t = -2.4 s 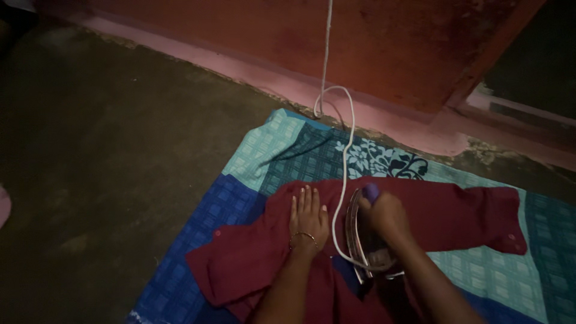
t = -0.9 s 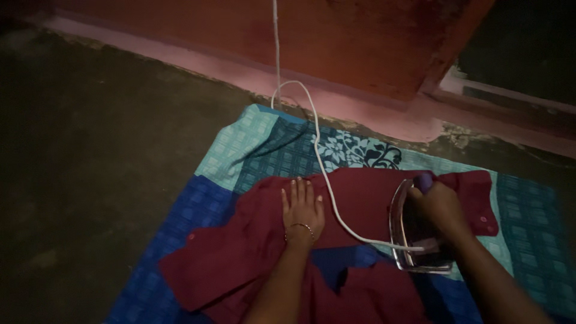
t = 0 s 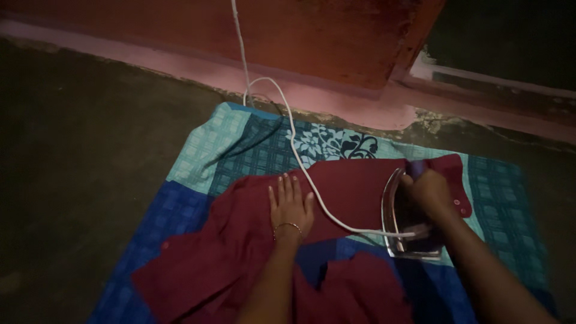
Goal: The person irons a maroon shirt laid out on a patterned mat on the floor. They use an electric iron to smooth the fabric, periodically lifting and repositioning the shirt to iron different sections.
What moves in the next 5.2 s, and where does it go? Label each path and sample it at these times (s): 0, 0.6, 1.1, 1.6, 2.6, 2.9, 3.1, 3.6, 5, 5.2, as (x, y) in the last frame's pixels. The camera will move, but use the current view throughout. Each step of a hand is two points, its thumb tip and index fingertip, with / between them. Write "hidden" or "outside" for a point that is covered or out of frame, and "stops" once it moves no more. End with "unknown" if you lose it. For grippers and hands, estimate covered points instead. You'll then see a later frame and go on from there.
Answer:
purple and chrome electric iron: (411, 216) (410, 209) (388, 188) (351, 211) (300, 214) (299, 216) (306, 226) (340, 206) (419, 197) (424, 208)
maroon shirt: (270, 257) (272, 251) (273, 245) (274, 242) (268, 249) (270, 248) (270, 249) (271, 248) (274, 240) (274, 241)
left hand: (309, 192)/(291, 176) (308, 191)/(291, 173) (286, 186)/(275, 169) (258, 180)/(255, 176) (230, 197)/(228, 186) (259, 193)/(256, 180) (265, 198)/(255, 182) (273, 200)/(256, 185) (313, 209)/(292, 188) (312, 209)/(292, 189)
right hand: (402, 175)/(420, 187) (401, 170)/(416, 182) (379, 149)/(397, 158) (336, 174)/(351, 183) (273, 177)/(291, 180) (271, 181)/(288, 180) (283, 188)/(301, 189) (320, 168)/(336, 168) (408, 156)/(428, 165) (417, 168)/(432, 181)

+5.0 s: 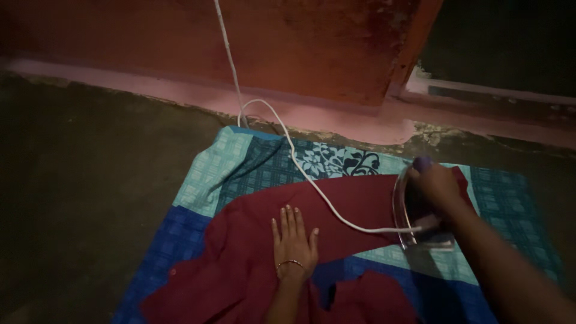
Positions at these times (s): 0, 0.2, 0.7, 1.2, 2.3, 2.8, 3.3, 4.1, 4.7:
purple and chrome electric iron: (421, 211) (428, 222) (435, 207) (449, 194) (433, 216) (441, 195) (438, 195) (440, 194) (420, 204)
maroon shirt: (277, 263) (277, 263) (276, 260) (274, 255) (285, 257) (301, 250) (304, 250) (305, 257) (292, 259)
left hand: (314, 228)/(293, 208) (314, 229)/(293, 210) (313, 228)/(292, 210) (312, 227)/(290, 208) (359, 225)/(342, 199) (362, 239)/(340, 215) (368, 244)/(346, 214) (345, 235)/(326, 214) (319, 231)/(300, 214)
right hand: (407, 170)/(427, 178) (416, 182)/(433, 194) (423, 168)/(440, 178) (440, 157)/(453, 167) (423, 175)/(438, 182) (430, 158)/(443, 164) (427, 156)/(441, 163) (432, 157)/(446, 166) (406, 165)/(422, 173)

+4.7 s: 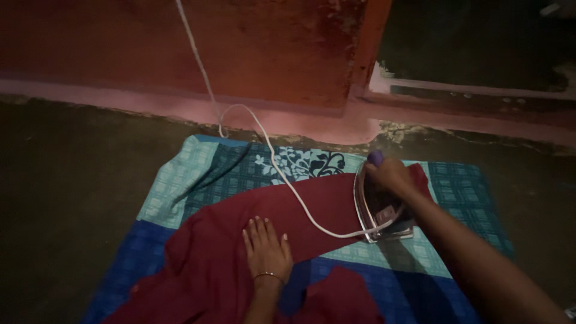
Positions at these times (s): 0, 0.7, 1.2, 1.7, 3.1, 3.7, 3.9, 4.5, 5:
purple and chrome electric iron: (381, 202) (356, 204) (343, 224) (357, 216) (314, 125) (306, 118) (305, 115) (303, 116) (300, 114)
maroon shirt: (252, 265) (242, 267) (236, 274) (232, 272) (264, 233) stops
left hand: (282, 236)/(264, 219) (281, 223)/(261, 206) (254, 228)/(234, 212) (253, 229)/(234, 212) (287, 152)/(275, 130) (283, 152)/(271, 130) stops
right hand: (365, 165)/(382, 172) (338, 168)/(352, 174) (324, 191)/(338, 192) (338, 180)/(354, 185) (318, 139)/(328, 125) (311, 137)/(322, 122) (309, 133)/(319, 120) (304, 133)/(314, 122) (297, 134)/(313, 120)

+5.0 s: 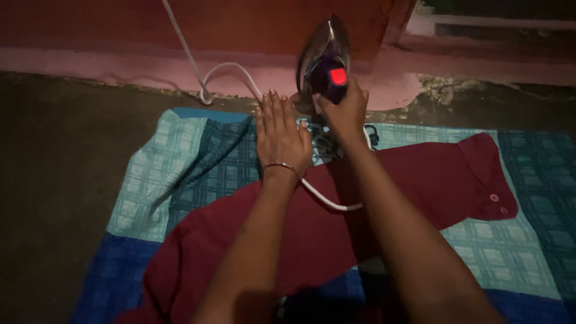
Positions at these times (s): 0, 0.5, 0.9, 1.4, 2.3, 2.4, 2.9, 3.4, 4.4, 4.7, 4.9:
maroon shirt: (297, 243) (297, 243) (297, 243) (297, 243) (297, 243) (297, 243) (276, 308) (274, 277) outside outside outside
left hand: (302, 126)/(283, 97) (300, 129)/(279, 102) (301, 132)/(280, 104) (301, 135)/(281, 107) (309, 152)/(286, 120) (311, 161)/(288, 130) (301, 219)/(283, 188) (304, 193)/(287, 165) (272, 208)/(271, 197) (257, 180)/(253, 171) (237, 154)/(234, 138)
right hand: (318, 98)/(339, 79) (319, 92)/(341, 79) (314, 96)/(343, 80) (316, 100)/(337, 81) (335, 149)/(354, 131) (335, 164)/(356, 146) (370, 216)/(374, 200) (359, 171)/(361, 146) (410, 188)/(404, 179) (419, 158)/(418, 144) (420, 133)/(421, 118)

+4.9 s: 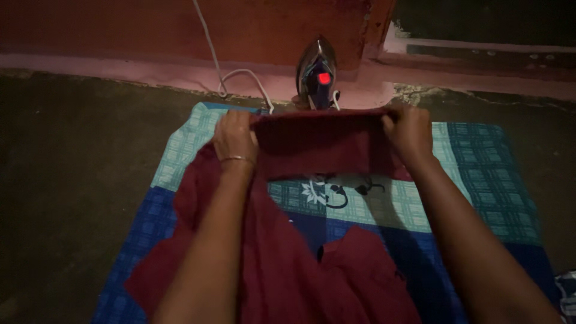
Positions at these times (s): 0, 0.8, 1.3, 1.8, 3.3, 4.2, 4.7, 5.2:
maroon shirt: (264, 229) (275, 241) (277, 240) (276, 238) (259, 237) (281, 244) (276, 232) (293, 223)
left hand: (248, 130)/(247, 117) (301, 229)/(300, 221) (307, 237)/(303, 230) (291, 243)/(281, 230) (179, 146)/(178, 142) (264, 169)/(262, 155) (250, 136)/(232, 125) (281, 199)/(273, 177)
right hand: (384, 116)/(385, 105) (412, 177)/(415, 172) (420, 162)/(418, 166) (422, 156)/(419, 158) (398, 89)/(389, 84) (466, 92)/(452, 89) (449, 95)/(446, 101) (415, 174)/(414, 175)

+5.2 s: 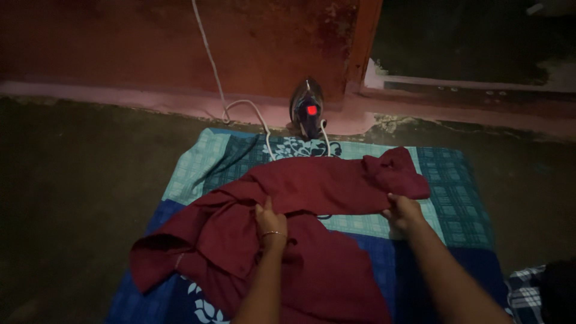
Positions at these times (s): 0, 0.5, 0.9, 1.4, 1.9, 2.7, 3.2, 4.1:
maroon shirt: (284, 236) (283, 234) (284, 238) (291, 239) (285, 243) (288, 243) (290, 242) (288, 247)
left hand: (274, 215)/(267, 196) (297, 214)/(291, 198) (294, 213)/(291, 200) (291, 215)/(287, 204) (295, 212)/(289, 199) (296, 212)/(291, 198) (300, 215)/(292, 200) (301, 208)/(294, 192)
right hand: (392, 194)/(392, 195) (389, 198)/(384, 197) (387, 195)/(390, 201) (381, 197)/(388, 207) (386, 198)/(390, 207) (393, 200)/(392, 212) (386, 199)/(396, 207) (393, 190)/(397, 188)

